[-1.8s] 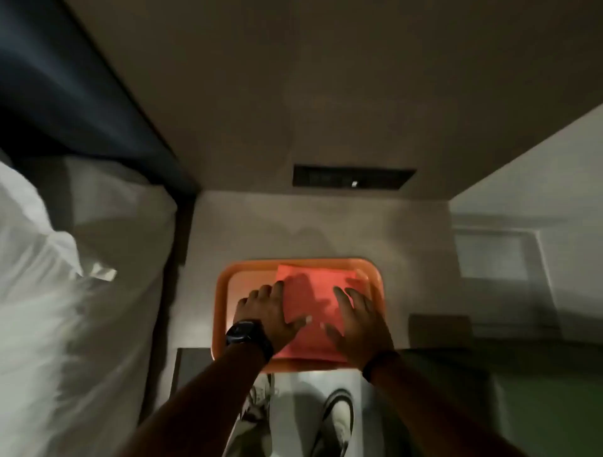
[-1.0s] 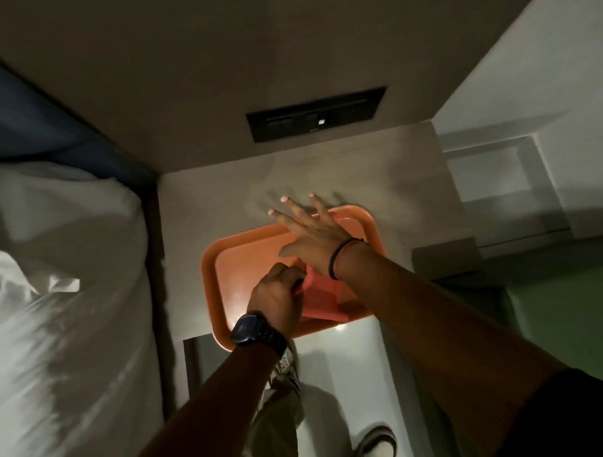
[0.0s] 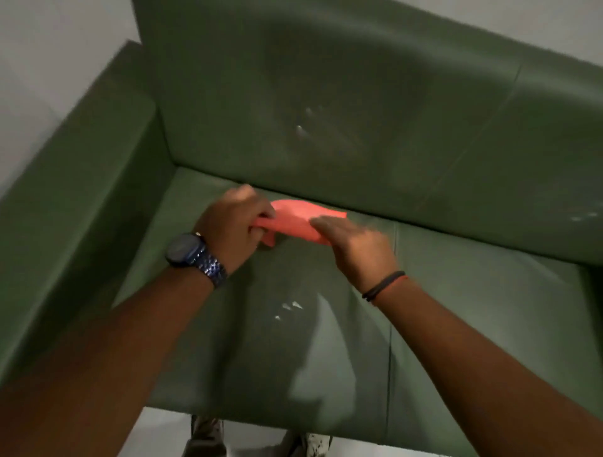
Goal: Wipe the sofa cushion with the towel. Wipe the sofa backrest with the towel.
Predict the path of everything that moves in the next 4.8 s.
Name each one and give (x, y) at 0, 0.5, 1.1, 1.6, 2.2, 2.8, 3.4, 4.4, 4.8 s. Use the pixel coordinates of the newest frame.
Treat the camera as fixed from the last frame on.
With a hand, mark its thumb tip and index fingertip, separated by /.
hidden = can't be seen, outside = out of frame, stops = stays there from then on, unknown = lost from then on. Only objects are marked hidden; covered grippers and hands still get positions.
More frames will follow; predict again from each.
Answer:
folded red-orange towel: (297, 221) (298, 311) (304, 309) (298, 305) (272, 320) (326, 147) (336, 114) (334, 130) (327, 126)
left hand: (257, 224)/(268, 222) (230, 370)/(216, 286) (229, 374)/(217, 288) (228, 370)/(218, 286) (253, 348)/(228, 352) (304, 126)/(295, 114) (280, 136)/(268, 56) (250, 144)/(262, 62) (299, 119)/(278, 82)
right hand: (335, 245)/(311, 223) (272, 311)/(291, 283) (283, 317)/(292, 284) (270, 315)/(288, 282) (245, 323)/(233, 306) (348, 151)/(356, 129) (302, 159)/(299, 110) (313, 157)/(312, 118) (313, 143)/(329, 89)

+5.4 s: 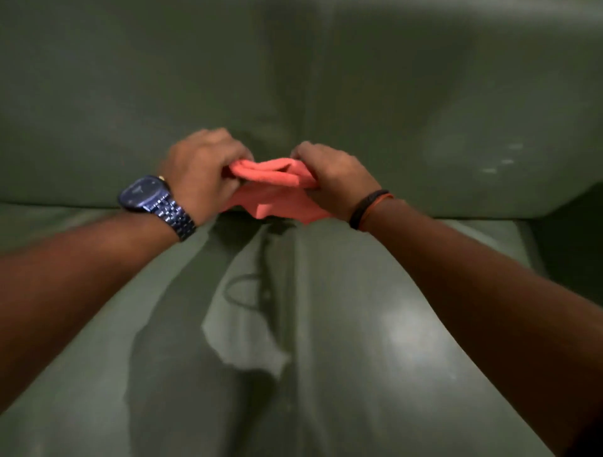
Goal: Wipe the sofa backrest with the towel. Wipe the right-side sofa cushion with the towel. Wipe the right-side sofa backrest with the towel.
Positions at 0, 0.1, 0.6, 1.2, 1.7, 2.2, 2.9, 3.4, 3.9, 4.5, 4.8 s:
folded red-orange towel: (275, 187) (358, 212) (460, 375) (444, 374) (433, 371) (416, 371) (437, 327) (527, 146) (488, 153) (488, 157) (472, 159)
left hand: (234, 171)/(246, 162) (320, 197)/(333, 193) (422, 448)/(433, 407) (392, 431)/(369, 333) (393, 432)/(364, 333) (406, 453)/(360, 363) (394, 331)/(392, 321) (521, 104)/(507, 93) (399, 174)/(445, 81) (396, 171)/(446, 82) (402, 167)/(446, 81)
right hand: (303, 176)/(299, 162) (392, 205)/(386, 194) (476, 440)/(460, 400) (418, 374)/(430, 336) (401, 375)/(420, 335) (383, 373)/(399, 338) (453, 292)/(457, 279) (589, 130)/outside (432, 156)/(497, 128) (458, 176)/(508, 124) (448, 179)/(479, 121)

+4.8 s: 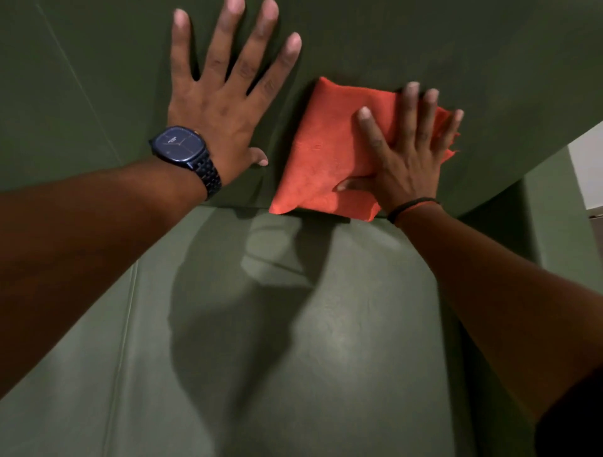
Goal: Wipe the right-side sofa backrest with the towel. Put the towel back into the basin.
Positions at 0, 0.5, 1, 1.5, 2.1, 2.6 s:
folded red-orange towel: (358, 151) (364, 154) (10, 142) hidden hidden hidden
left hand: (262, 155)/(289, 31) (341, 122)/(325, 104) outside unknown
right hand: (332, 174)/(366, 99) (355, 177)/(388, 97) (67, 145)/(73, 115) unknown

